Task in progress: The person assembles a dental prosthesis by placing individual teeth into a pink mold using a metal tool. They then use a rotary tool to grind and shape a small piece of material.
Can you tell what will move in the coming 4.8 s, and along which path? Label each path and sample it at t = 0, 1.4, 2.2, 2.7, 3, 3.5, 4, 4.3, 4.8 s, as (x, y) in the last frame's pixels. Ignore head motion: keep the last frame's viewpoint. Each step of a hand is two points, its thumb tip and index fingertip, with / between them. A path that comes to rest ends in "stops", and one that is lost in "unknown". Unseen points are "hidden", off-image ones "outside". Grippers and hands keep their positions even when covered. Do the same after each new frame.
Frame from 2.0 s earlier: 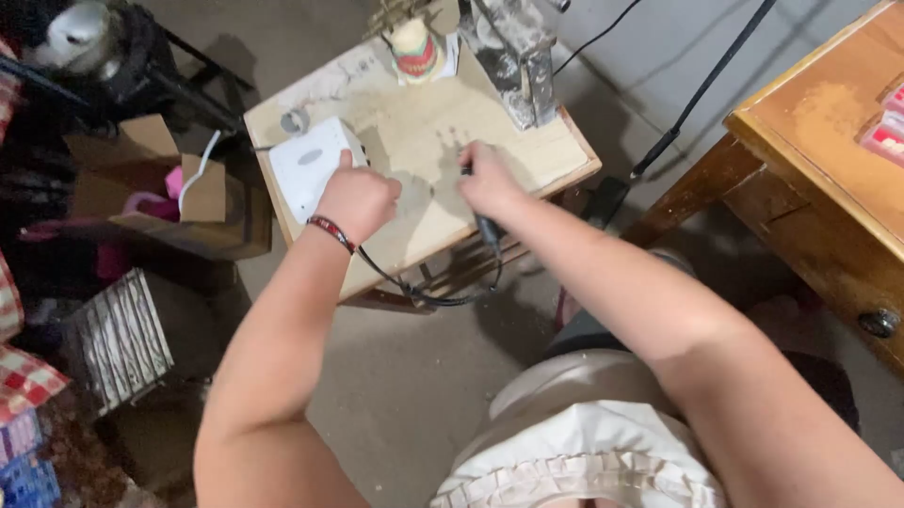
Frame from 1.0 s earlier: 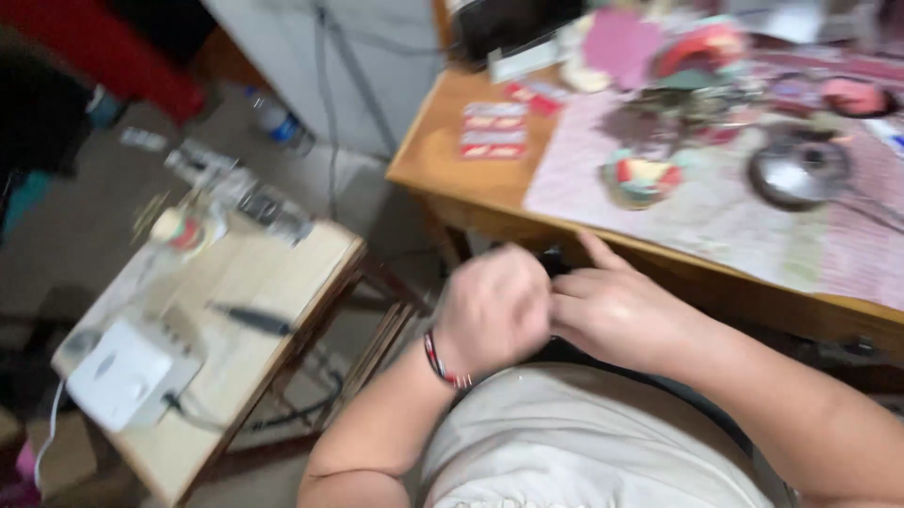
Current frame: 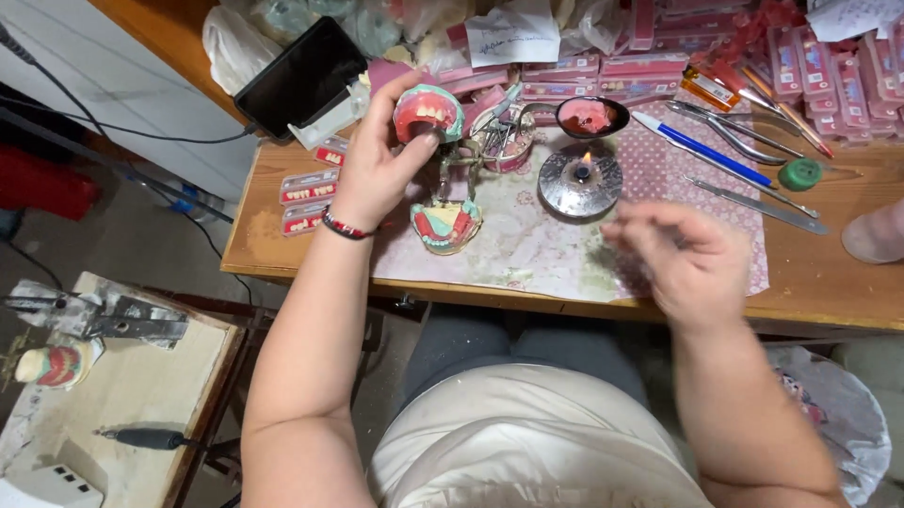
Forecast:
hinged articulator with dental molds: (444, 169) (472, 254) (469, 249) stops
metal wax spatula: (664, 237) (649, 184) (652, 152) (633, 192) (594, 222) (592, 225) (589, 220) (592, 224) (601, 220)
left hand: (434, 136)/(421, 77) (503, 196)/(508, 190) (501, 194)/(510, 189) stops
right hand: (627, 229)/(624, 214) (654, 172)/(642, 173) (654, 135)/(647, 143) (643, 182)/(628, 184) (604, 225)/(593, 220) (602, 229)/(586, 228) (601, 223)/(584, 223) (601, 230)/(585, 230) (614, 224)/(595, 221)

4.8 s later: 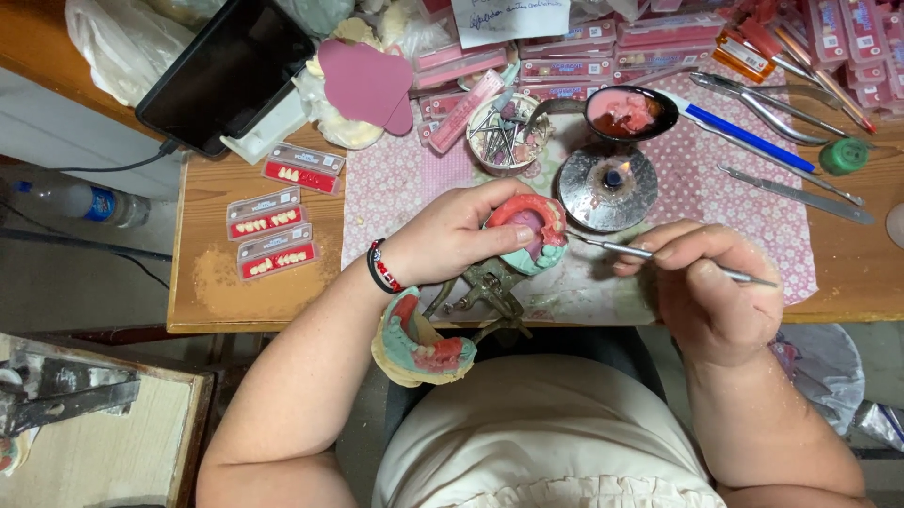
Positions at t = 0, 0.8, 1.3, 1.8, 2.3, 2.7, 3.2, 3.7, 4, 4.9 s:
hinged articulator with dental molds: (483, 286) (481, 289) (476, 287) (475, 285) (477, 292) (480, 290) (438, 288) (277, 321) (229, 333) (358, 270)
metal wax spatula: (670, 258) (742, 185) (653, 270) (664, 268) (764, 210) (802, 180) (713, 216) stops
left hand: (534, 232)/(545, 222) (531, 235)/(536, 222) (528, 235)/(544, 221) (528, 234)/(544, 225) (528, 233)/(542, 226) (528, 234)/(534, 224) (452, 211)/(453, 187) (235, 257)/(229, 230) (180, 280)/(167, 256) (298, 235)/(272, 207)
right hand: (693, 268)/(664, 262) (767, 178)/(724, 171) (671, 280)/(637, 273) (684, 276)/(649, 272) (771, 209)/(740, 199) (802, 178)/(775, 170) (716, 222)/(713, 207) (576, 282)/(584, 276) (415, 278)/(418, 269) (372, 183)/(364, 176)

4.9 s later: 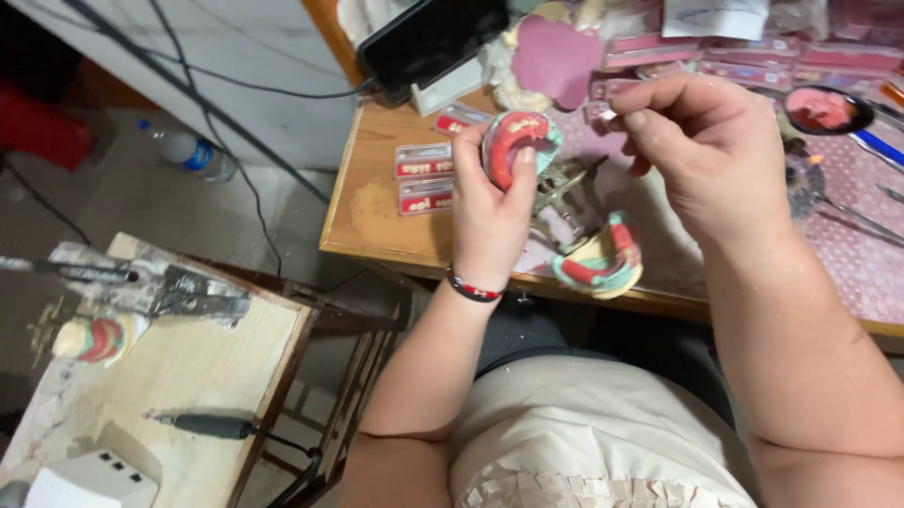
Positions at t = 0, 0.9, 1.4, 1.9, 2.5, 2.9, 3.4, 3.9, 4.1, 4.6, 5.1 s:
hinged articulator with dental molds: (562, 198) (604, 195) (615, 200) (602, 208) (599, 207) (602, 209) (599, 211) stops
small artificial tooth: (607, 114) (604, 138) (614, 145) (608, 135) (607, 137) (613, 141) (603, 142) stops
left hand: (525, 154)/(496, 131) (583, 161)/(549, 133) (594, 168)/(561, 137) (584, 161)/(551, 134) stops
right hand: (625, 111)/(621, 104) (597, 138)/(598, 124) (601, 152)/(605, 133) (606, 147)/(606, 118) (612, 143)/(608, 134) (623, 147)/(617, 142) (611, 151)/(615, 148) (615, 150)/(612, 136) (618, 156)/(613, 121) (625, 148)/(617, 141) (624, 149)/(618, 144)

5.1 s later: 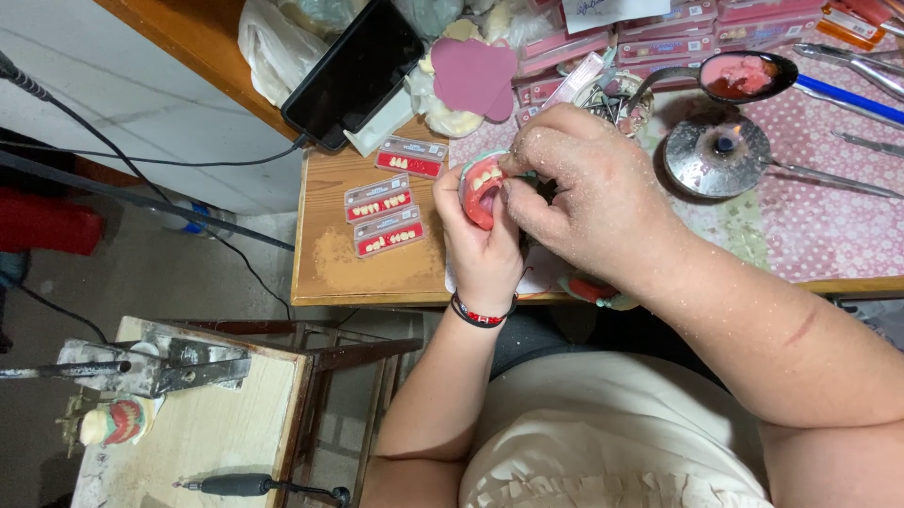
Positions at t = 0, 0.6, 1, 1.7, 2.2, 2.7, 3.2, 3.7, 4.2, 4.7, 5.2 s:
hinged articulator with dental molds: (530, 236) (544, 215) (576, 212) (608, 230) (613, 240) (609, 244) (607, 245) (611, 244) (600, 227) (590, 221) (594, 218)
left hand: (502, 191)/(470, 169) (499, 179)/(467, 152) (545, 176)/(524, 133) (593, 225)/(603, 168) (601, 252)/(618, 181) (599, 261)/(619, 187) (589, 242)/(618, 175) (593, 244)/(614, 182) (555, 205)/(570, 162) (548, 187)/(563, 149) (546, 180)/(563, 147)
right hand: (522, 179)/(514, 175) (607, 256)/(591, 133) (621, 322)/(631, 183) (614, 312)/(625, 185) (604, 318)/(627, 193) (604, 314)/(628, 194) (613, 314)/(633, 194) (619, 315)/(633, 190) (640, 272)/(651, 161) (615, 180)/(599, 172) (615, 169)/(592, 160)

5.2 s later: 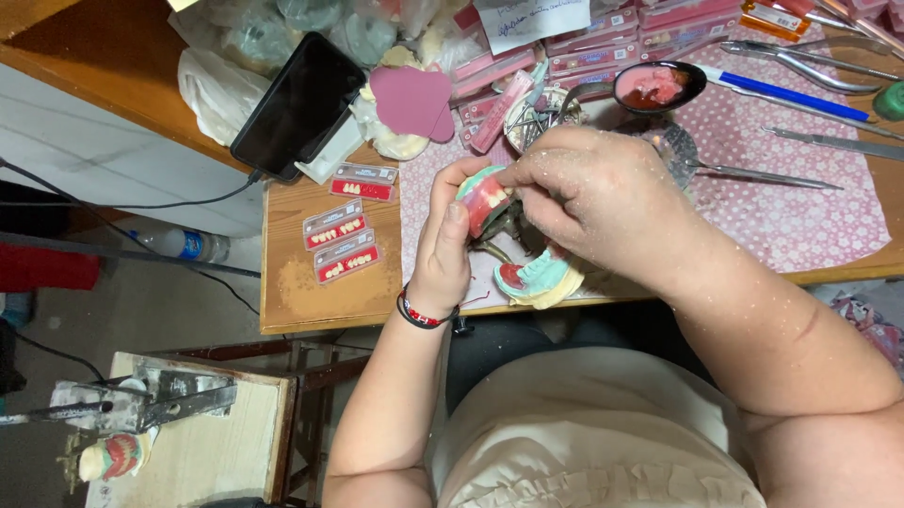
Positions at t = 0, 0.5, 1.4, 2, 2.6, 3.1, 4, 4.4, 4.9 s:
hinged articulator with dental molds: (514, 234) (515, 232) (511, 230) (549, 246) (542, 246) (533, 255) (537, 253) (541, 252) (530, 256)
metal wax spatula: (766, 176) (766, 176) (766, 178) (846, 130) (757, 120) (581, 246) (787, 116) (759, 126) (544, 258)
left hand: (458, 203)/(483, 166) (452, 196)/(483, 162) (492, 203)/(475, 167) (529, 234)/(492, 196) (527, 253)/(504, 198) (519, 254)/(496, 198) (521, 254)/(500, 200) (523, 253)/(501, 199) (516, 259)/(495, 201)
right hand: (524, 187)/(501, 180) (509, 175)/(499, 176) (775, 187)/(781, 171) (818, 108)/(799, 101) (778, 101)/(743, 107) (606, 250)/(588, 235) (818, 93)/(790, 100) (783, 108)/(758, 113) (566, 262)/(546, 246)

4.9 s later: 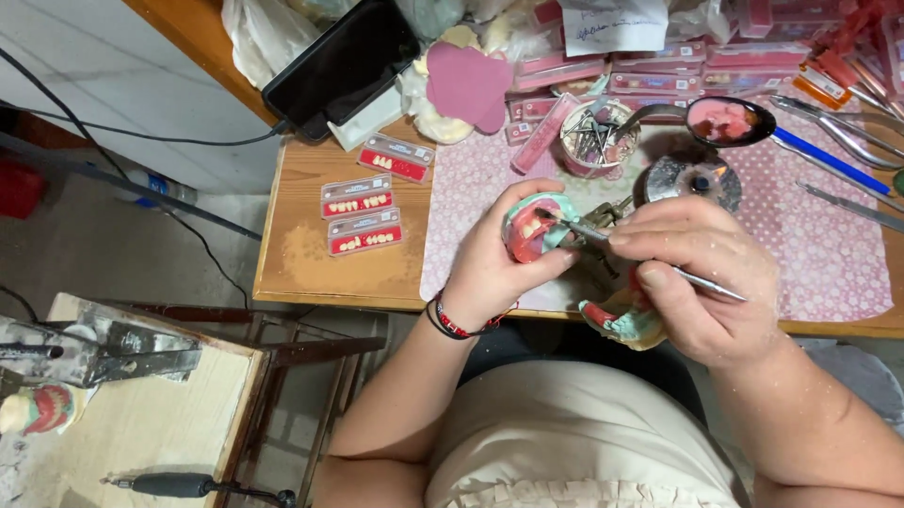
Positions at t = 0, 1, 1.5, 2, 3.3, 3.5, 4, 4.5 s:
hinged articulator with dental molds: (586, 257) (591, 252) (590, 253) (593, 253) (582, 276) stops
metal wax spatula: (643, 257) (881, 174) outside (800, 221) (751, 235) stops
left hand: (571, 257)/(560, 194) (574, 250)/(558, 193) (575, 249)/(560, 191) (576, 246)/(563, 188) (559, 272)/(562, 203) (563, 275)/(562, 204) stops
right hand: (647, 266)/(621, 247) (867, 167)/(856, 153) (897, 192)/(873, 186) (808, 232)/(800, 224) (585, 253)/(577, 248) (577, 260)/(579, 254) (576, 256)/(577, 249) (578, 261)/(575, 245)

